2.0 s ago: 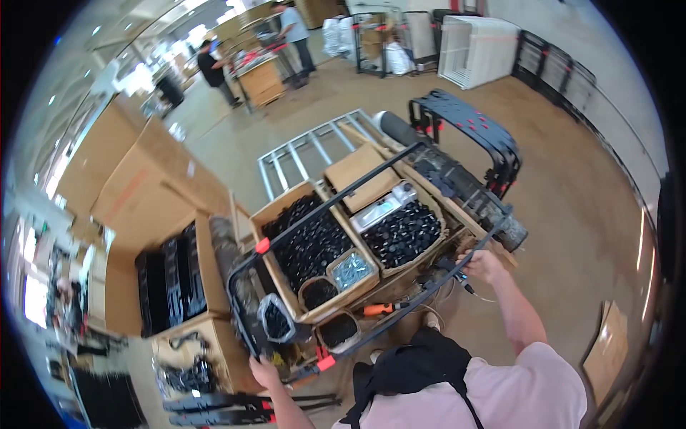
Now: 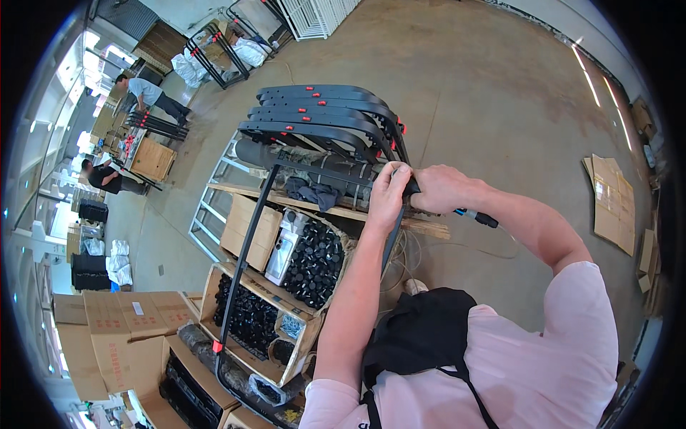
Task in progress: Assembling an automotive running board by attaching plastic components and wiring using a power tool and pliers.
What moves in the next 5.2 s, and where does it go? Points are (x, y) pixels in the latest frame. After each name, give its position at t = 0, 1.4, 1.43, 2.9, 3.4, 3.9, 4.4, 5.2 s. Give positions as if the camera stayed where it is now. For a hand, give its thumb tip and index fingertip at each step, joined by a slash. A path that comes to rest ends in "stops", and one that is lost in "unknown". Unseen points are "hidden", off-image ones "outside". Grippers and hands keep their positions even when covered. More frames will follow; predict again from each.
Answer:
black pneumatic drill: (420, 193) (394, 192) (380, 186) (257, 147) (209, 183) (254, 368) stops
left hand: (404, 168)/(411, 171) (385, 151)/(392, 157) (375, 146)/(382, 151) (244, 130)/(251, 132) (222, 222)/(240, 215) (248, 353)/(260, 355) (248, 356)/(256, 360) (247, 356)/(253, 359)
right hand: (420, 199)/(427, 194) (392, 195)/(403, 193) (382, 191)/(393, 189) (264, 156)/(267, 156) (227, 188)/(230, 178) (278, 364)/(256, 355) stops

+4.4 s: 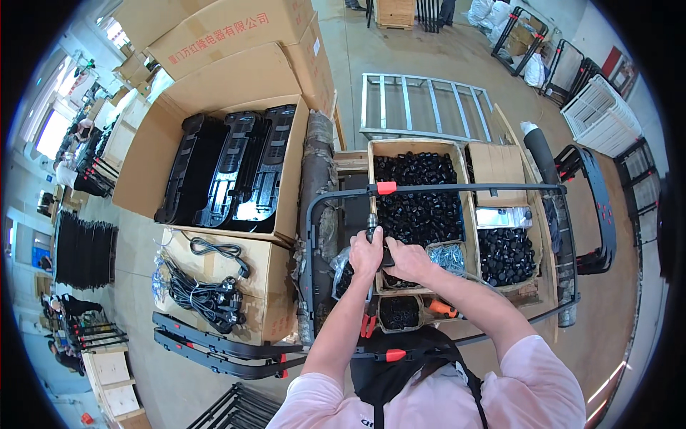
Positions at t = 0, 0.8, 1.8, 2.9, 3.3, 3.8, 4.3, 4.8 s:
black pneumatic drill: (379, 249) (379, 247) (378, 244) (391, 250) (392, 248) (393, 245) (395, 237) (394, 236)
left hand: (379, 229)/(366, 236) (379, 228)/(367, 233) (383, 226)/(361, 233) (393, 235)/(374, 243) (395, 233)/(376, 240) (396, 229)/(377, 236) (397, 224)/(377, 230) (397, 223)/(378, 230)
right hand: (387, 268)/(393, 246) (390, 267)/(394, 243) (386, 260)/(385, 238) (398, 270)/(404, 247) (401, 267)/(405, 242) (402, 263)/(406, 235) (402, 259)/(407, 221) (401, 258)/(402, 238)

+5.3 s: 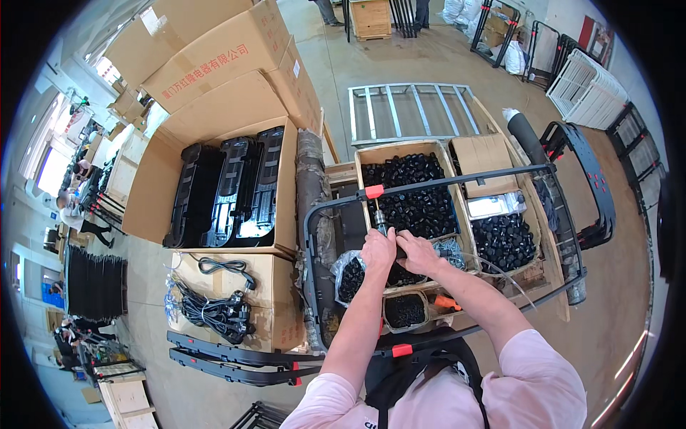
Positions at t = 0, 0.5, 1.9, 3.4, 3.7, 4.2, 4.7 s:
black pneumatic drill: (391, 241) (397, 267) (395, 378) (404, 382) (407, 379) (407, 376) (407, 371)
left hand: (393, 229)/(375, 237) (399, 257)/(380, 265) (393, 368)/(390, 371) (403, 373)/(400, 375) (406, 368)/(403, 370) (406, 365)/(402, 365) (408, 360)/(401, 360)
right hand: (400, 261)/(398, 242) (410, 293)/(407, 271) (405, 397)/(406, 375) (412, 400)/(410, 385) (416, 397)/(417, 378) (417, 395)/(420, 372) (419, 391)/(418, 371)

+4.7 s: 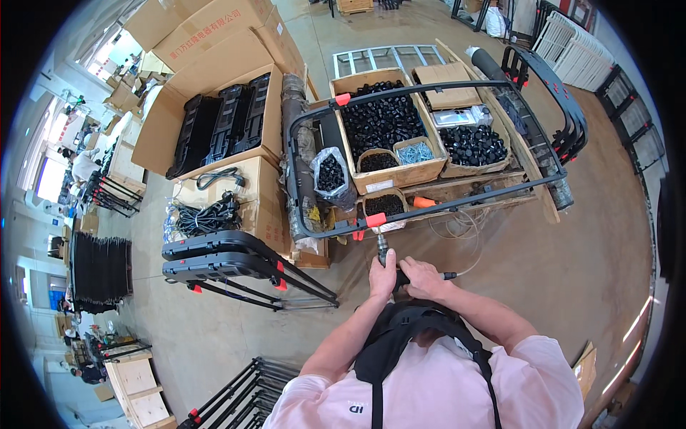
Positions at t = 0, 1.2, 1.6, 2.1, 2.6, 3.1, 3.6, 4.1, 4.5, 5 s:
black pneumatic drill: (394, 272) (480, 238) (502, 195) (511, 197) stops
black round threaded knob: hidden hidden hidden hidden (465, 161) (470, 162) (498, 76) (506, 84) stops
black round threaded knob: hidden hidden hidden hidden (465, 155) (506, 152) (542, 166) (555, 181) (564, 183) (560, 184)
left hand: (391, 252)/(386, 259) (458, 221)/(456, 217) (472, 161)/(462, 161) (469, 166)/(461, 160) (469, 167)/(463, 164) (472, 167)/(467, 162) (497, 83)/(496, 80) (500, 85)/(505, 82) (500, 81)/(503, 77) (502, 82)/(506, 82)
right hand: (407, 288)/(403, 264) (478, 261)/(486, 244) (499, 215)/(507, 200) (522, 197)/(519, 201) (470, 163)/(467, 157) (505, 154)/(504, 151) (543, 170)/(541, 164) (554, 185)/(554, 179) (563, 189)/(564, 181) (562, 190)/(561, 181)

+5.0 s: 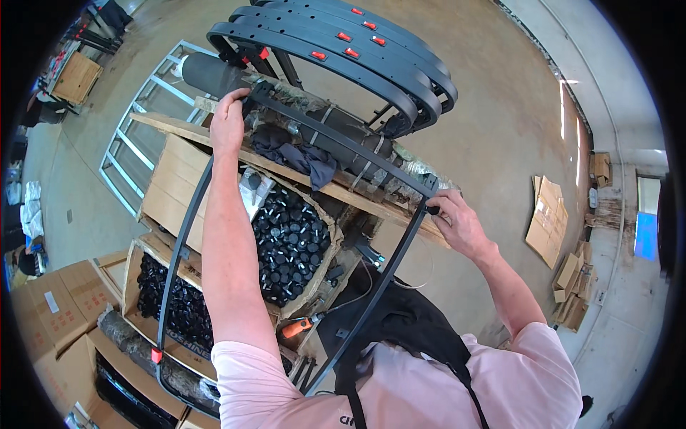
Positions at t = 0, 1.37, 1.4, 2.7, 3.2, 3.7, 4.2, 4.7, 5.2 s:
black round threaded knob: (433, 209) (431, 206) (432, 205) (423, 201) (429, 200) (435, 200) (430, 201) (423, 203) (419, 203)
left hand: (242, 98)/(248, 89) (251, 101)/(247, 91) (252, 101)/(248, 91) (193, 108)/(173, 111) (228, 101)/(205, 106) (269, 96)/(250, 83) (263, 98)/(251, 91) (254, 103)/(245, 104) (253, 107)/(239, 108)
right hand: (440, 217)/(433, 205) (432, 220)/(446, 209) (434, 217)/(446, 205) (424, 210)/(437, 202) (426, 210)/(441, 203) (433, 206)/(443, 196) (432, 207)/(443, 197) (426, 211)/(436, 200) (422, 211)/(432, 200)

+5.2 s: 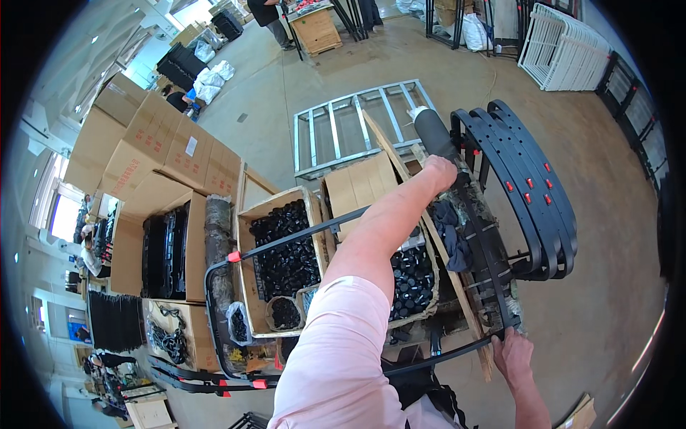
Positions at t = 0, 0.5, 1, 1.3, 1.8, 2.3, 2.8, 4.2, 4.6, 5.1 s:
black power cord with colored leads: (169, 313) (169, 313) (169, 313) (175, 310) (151, 306) (176, 335) (234, 376) (260, 417) (251, 412) (264, 397)
left hand: (455, 185)/(446, 178) (453, 184)/(447, 180) (238, 256)/(242, 259) (174, 301)/(174, 309) (169, 303)/(174, 304) (199, 336)/(209, 346) (262, 391)/(271, 393) (250, 392)/(255, 390) (247, 398)/(249, 396) (262, 376)/(269, 378)
right hand: (497, 341)/(508, 339) (500, 338)/(511, 338) (518, 328)/(532, 322) (492, 346)/(507, 346) (282, 343)/(294, 339) (192, 283)/(194, 292) (238, 311)/(238, 325) (288, 413)/(294, 412) (275, 407)/(278, 415) (278, 399)/(280, 406)

